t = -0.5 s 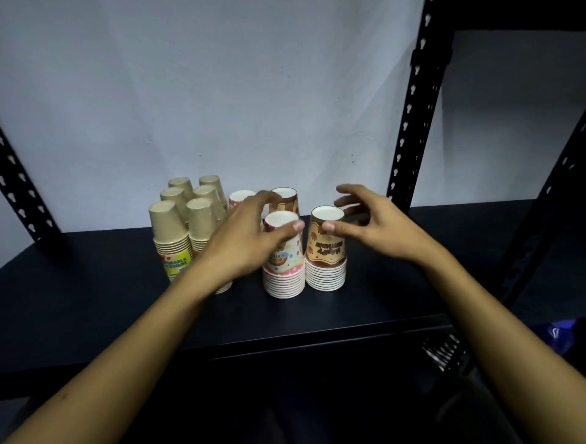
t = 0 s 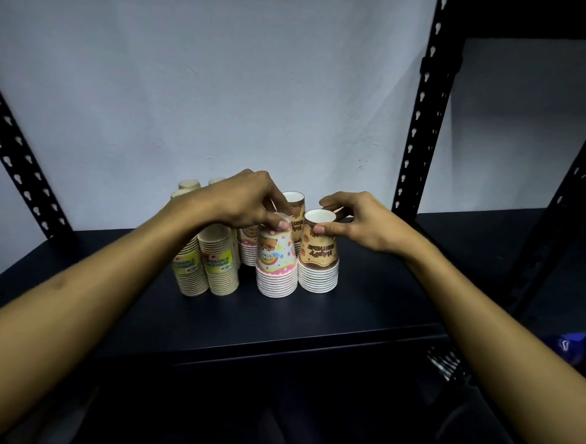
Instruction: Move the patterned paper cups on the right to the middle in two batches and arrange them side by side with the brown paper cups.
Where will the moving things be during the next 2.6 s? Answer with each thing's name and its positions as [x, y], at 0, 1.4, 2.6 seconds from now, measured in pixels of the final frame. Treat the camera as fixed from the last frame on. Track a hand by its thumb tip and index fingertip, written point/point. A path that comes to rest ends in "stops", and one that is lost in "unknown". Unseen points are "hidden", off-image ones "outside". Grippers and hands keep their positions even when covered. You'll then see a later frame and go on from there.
stack of pink patterned paper cups: [277, 256] [256, 254] [252, 252]
stack of brown patterned birthday paper cups: [319, 252] [298, 251] [298, 250]
left hand: [289, 226]/[293, 213] [271, 220]/[265, 211] [277, 312]/[266, 284]
right hand: [315, 229]/[321, 204] [291, 228]/[299, 210] [304, 289]/[326, 267]

